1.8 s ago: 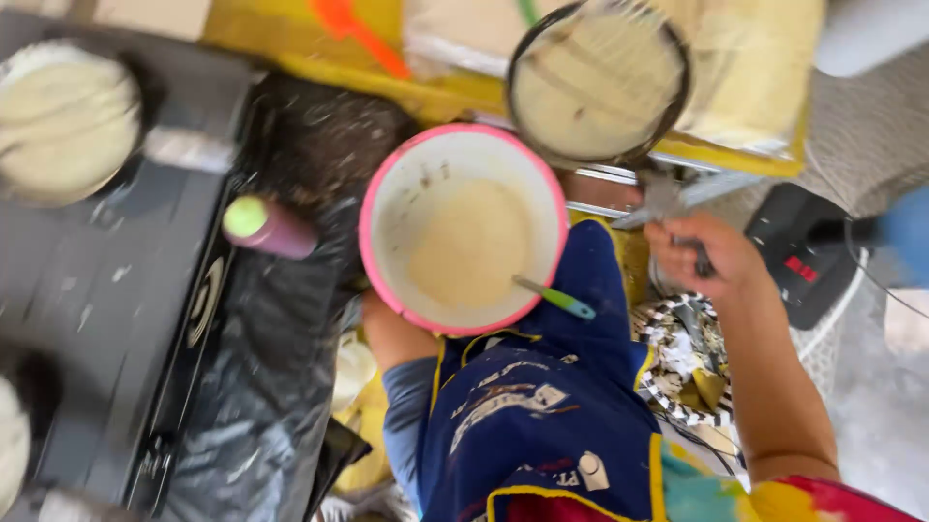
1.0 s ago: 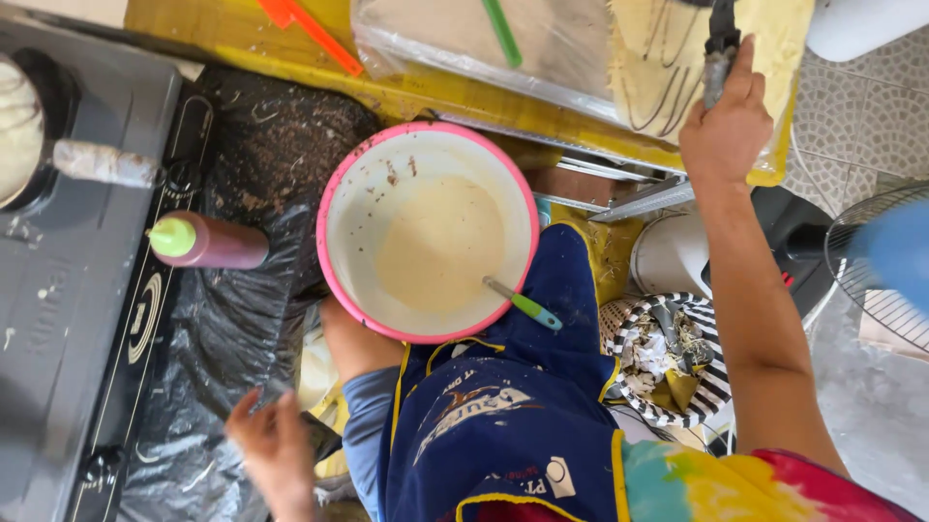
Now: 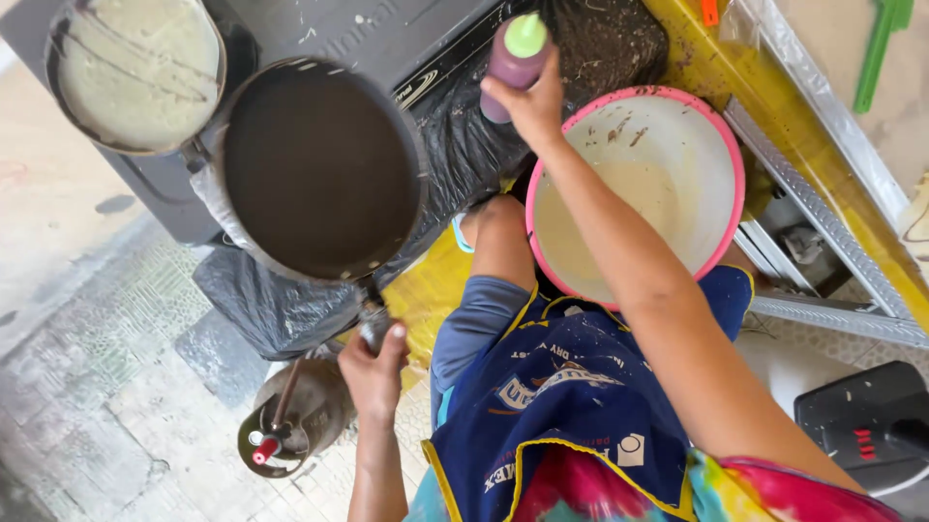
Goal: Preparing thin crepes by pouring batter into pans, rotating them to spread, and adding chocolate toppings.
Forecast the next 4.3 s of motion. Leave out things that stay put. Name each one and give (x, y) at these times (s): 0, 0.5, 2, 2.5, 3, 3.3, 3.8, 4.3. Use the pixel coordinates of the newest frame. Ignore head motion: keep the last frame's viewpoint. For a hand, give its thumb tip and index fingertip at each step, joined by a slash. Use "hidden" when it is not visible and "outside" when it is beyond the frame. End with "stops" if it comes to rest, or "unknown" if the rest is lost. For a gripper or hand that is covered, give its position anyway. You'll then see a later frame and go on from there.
black crepe pan with wrapped handle: (319, 171) (645, 215) (512, 182) (609, 198) (640, 184) (641, 164) (619, 145) (699, 184)
chocolate squeeze bottle with green cap: (515, 65) (741, 264) (472, 96) stops
metal ladle with green handle: (669, 314) (669, 314) (634, 287) (705, 275) (749, 266) (780, 230) (803, 199) (772, 230)
left hand: (405, 328)/(400, 337) (579, 319)/(558, 336) (498, 329)/(476, 330) (534, 287)/(503, 292) (564, 249)/(542, 270) (580, 230)/(566, 255) (577, 267)/(580, 285) (620, 245)/(606, 270)
right hand: (489, 89)/(540, 35) (708, 278)/(741, 231) (620, 288)/(646, 264) (743, 294)/(740, 298) (799, 326)/(812, 293) (813, 301)/(827, 266) (834, 273)/(839, 243) (796, 309)/(809, 283)

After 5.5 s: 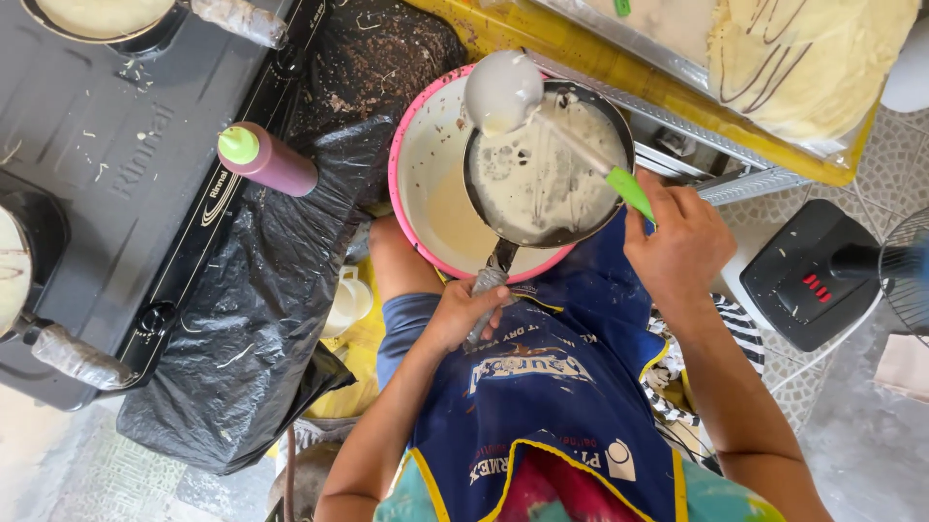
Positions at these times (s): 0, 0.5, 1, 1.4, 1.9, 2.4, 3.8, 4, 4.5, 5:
black crepe pan with wrapped handle: (549, 164) (529, 163) (516, 168) (490, 162) (470, 164) (506, 161) (484, 173) (429, 180) (266, 0) outside
black crepe pan with wrapped handle: (105, 10) (105, 10) (105, 10) (105, 10) (105, 10) (105, 10) hidden hidden outside outside
metal ladle with green handle: (570, 142) (586, 150) (595, 138) (547, 237) (565, 139) (553, 127) (547, 258) (532, 252) (543, 246) (543, 246)
left hand: (503, 289)/(499, 300) (489, 289)/(483, 302) (472, 278)/(460, 291) (425, 275)/(399, 277) (437, 273)/(433, 293) (455, 273)/(458, 287) (433, 278)/(410, 284) (443, 281)/(427, 304) (340, 153)/(356, 168) (191, 10)/(219, 23)
right hand: (635, 200)/(639, 175) (652, 218)/(657, 192) (637, 208)/(658, 185) (585, 265)/(588, 242) (615, 219)/(617, 191) (610, 206)/(602, 183) (577, 279)/(574, 266) (536, 245)/(551, 224) outside/(124, 21) (609, 67)/(567, 54)

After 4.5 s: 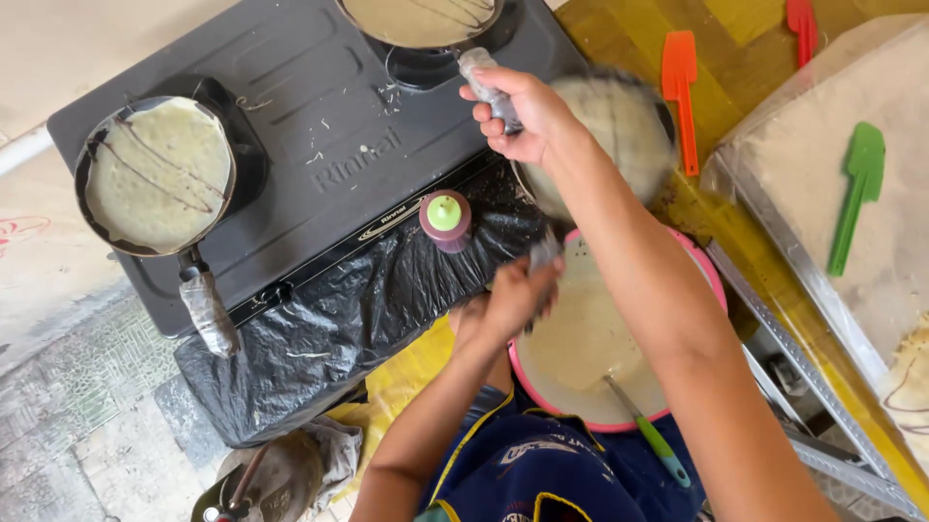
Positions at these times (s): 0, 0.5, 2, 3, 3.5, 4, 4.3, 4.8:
black crepe pan with wrapped handle: (598, 142) (474, 6) (443, 98) stops
black crepe pan with wrapped handle: (421, 9) (859, 164) (382, 250) (639, 353) (625, 330) (276, 275) (439, 283) (596, 330)
chocolate squeeze bottle with green cap: (446, 220) (446, 220) hidden (716, 407) (772, 391) (473, 225) (474, 230) (475, 238)
metal ladle with green handle: (639, 418) (639, 418) (639, 418) (639, 418) (639, 418) (655, 405) (666, 398) (683, 385)
left hand: (557, 265)/(556, 278) (506, 93)/(514, 107) (501, 434)/(483, 389) (574, 444)/(563, 452) (562, 435)/(556, 444) (376, 443)/(381, 432) (447, 447)/(447, 450) (522, 408)/(506, 411)
right hand: (486, 74)/(471, 94) (880, 363)/(831, 317) (522, 337)/(499, 343) (694, 415)/(722, 365) (720, 388)/(761, 336) (452, 253)/(498, 202) (588, 342)/(599, 327) (730, 407)/(730, 409)

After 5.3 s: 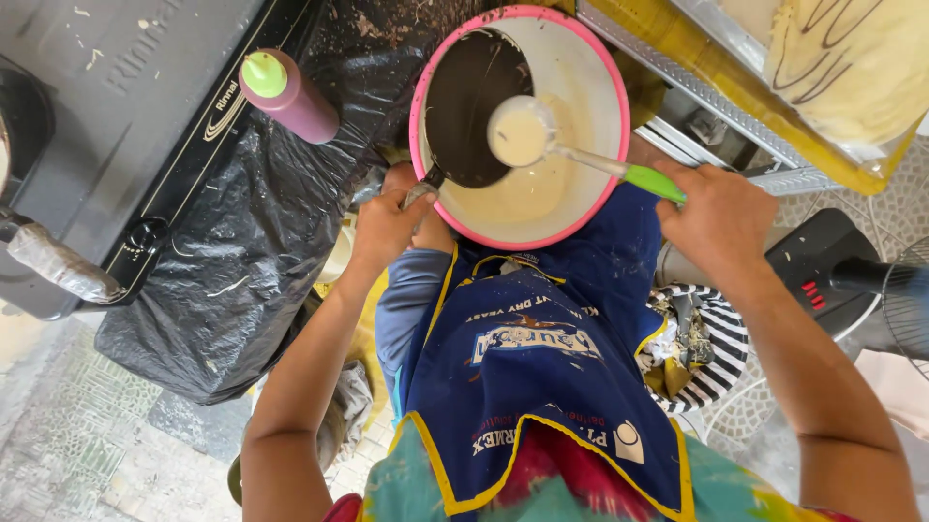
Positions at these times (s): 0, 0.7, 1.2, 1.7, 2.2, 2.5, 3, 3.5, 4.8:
black crepe pan with wrapped handle: (476, 109) (459, 94) (526, 75) (551, 126) (559, 122) (517, 108) (532, 149) (544, 112) outside
black crepe pan with wrapped handle: (3, 160) (3, 160) (3, 160) (3, 160) (3, 160) (3, 160) (3, 160) (3, 160) outside
metal ladle with green handle: (588, 160) (571, 82) (566, 133) (626, 116) (647, 115) (592, 179) (556, 224) hidden (592, 237)
left hand: (430, 200)/(416, 214) (429, 206)/(446, 225) (485, 174)/(493, 198) (488, 233)/(476, 246) (492, 231)/(483, 247) (445, 218)/(421, 209) (444, 233)/(440, 222) (479, 216)/(475, 206) (47, 232)/(79, 226)
right hand: (665, 200)/(667, 163) (649, 140)/(635, 106) (650, 194)/(635, 163) (666, 196)/(679, 162) (677, 196)/(698, 164) (634, 229)/(639, 208) (600, 239)/(597, 227) (431, 246)/(422, 230) (638, 145)/(577, 120)

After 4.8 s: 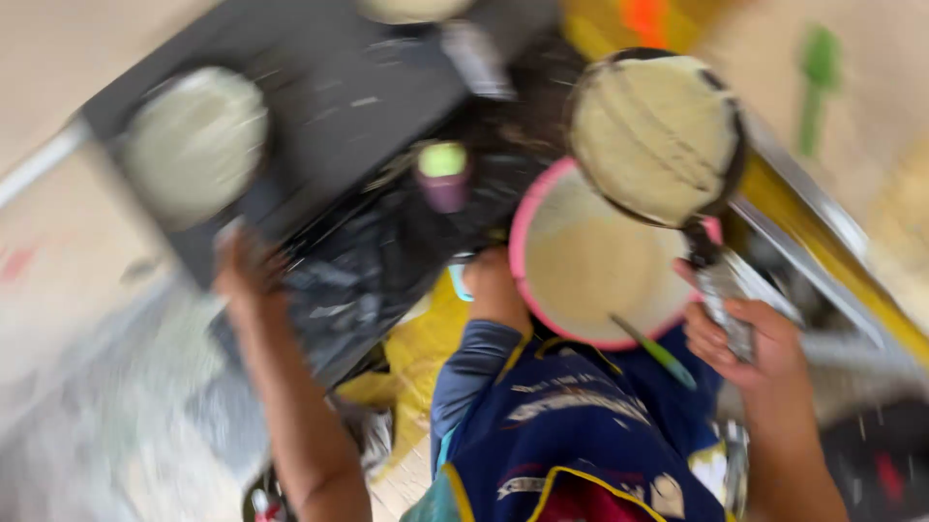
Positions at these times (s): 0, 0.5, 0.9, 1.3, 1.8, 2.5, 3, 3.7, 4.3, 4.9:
black crepe pan with wrapped handle: (196, 145) (276, 207) stops
black crepe pan with wrapped handle: (656, 138) outside outside (593, 128) (296, 261) (600, 270) (642, 291) (255, 250) (569, 267) (590, 253)
chocolate squeeze bottle with green cap: (444, 175) (444, 175) (444, 175) (444, 175) (444, 175) (679, 313) (738, 396) (435, 194) (451, 199) (451, 199)
metal ladle with green handle: (642, 342) (642, 342) (642, 342) (642, 342) (642, 342) (642, 342) (642, 342) (642, 344) (643, 345) (707, 335)
right hand: (729, 303)/(675, 267) outside outside (697, 277)/(632, 296) (438, 236)/(471, 182) (653, 336)/(676, 295) (699, 394)/(733, 341) (425, 223)/(450, 169) (668, 361)/(670, 364) (765, 377)/(768, 359)

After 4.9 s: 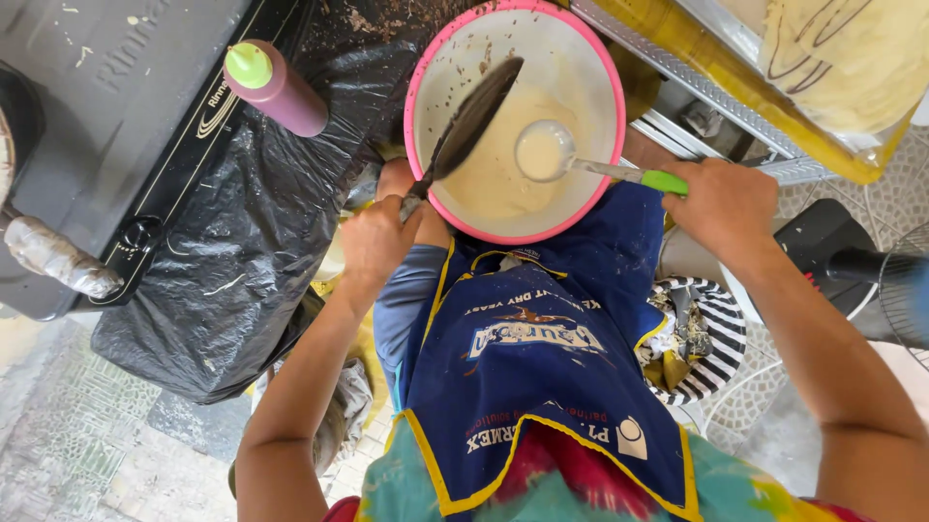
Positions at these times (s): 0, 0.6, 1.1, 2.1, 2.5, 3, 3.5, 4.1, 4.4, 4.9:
black crepe pan with wrapped handle: (476, 119) (430, 87) (433, 35) (563, 120) (593, 110) (596, 79) (580, 86) (582, 88) (575, 91) (435, 125)
metal ladle with green handle: (602, 168) (556, 76) (539, 104) (675, 97) (655, 73) (615, 91) (627, 95) (636, 85) (679, 82) (619, 150)
left hand: (423, 213)/(397, 216) (405, 188)/(411, 208) (451, 195)/(453, 206) (502, 247)/(501, 247) (537, 257)/(538, 254) (517, 241)/(513, 240) (500, 238)/(495, 243) (502, 240)/(496, 246) (497, 241)/(491, 247) (418, 259)/(412, 270)
right hand: (670, 195)/(672, 176) (633, 128)/(627, 99) (634, 155)/(624, 128) (701, 178)/(726, 146) (711, 153)/(719, 113) (702, 165)/(707, 135) (671, 179)/(703, 147) (678, 186)/(699, 154) (688, 175)/(722, 160) (635, 211)/(653, 199)

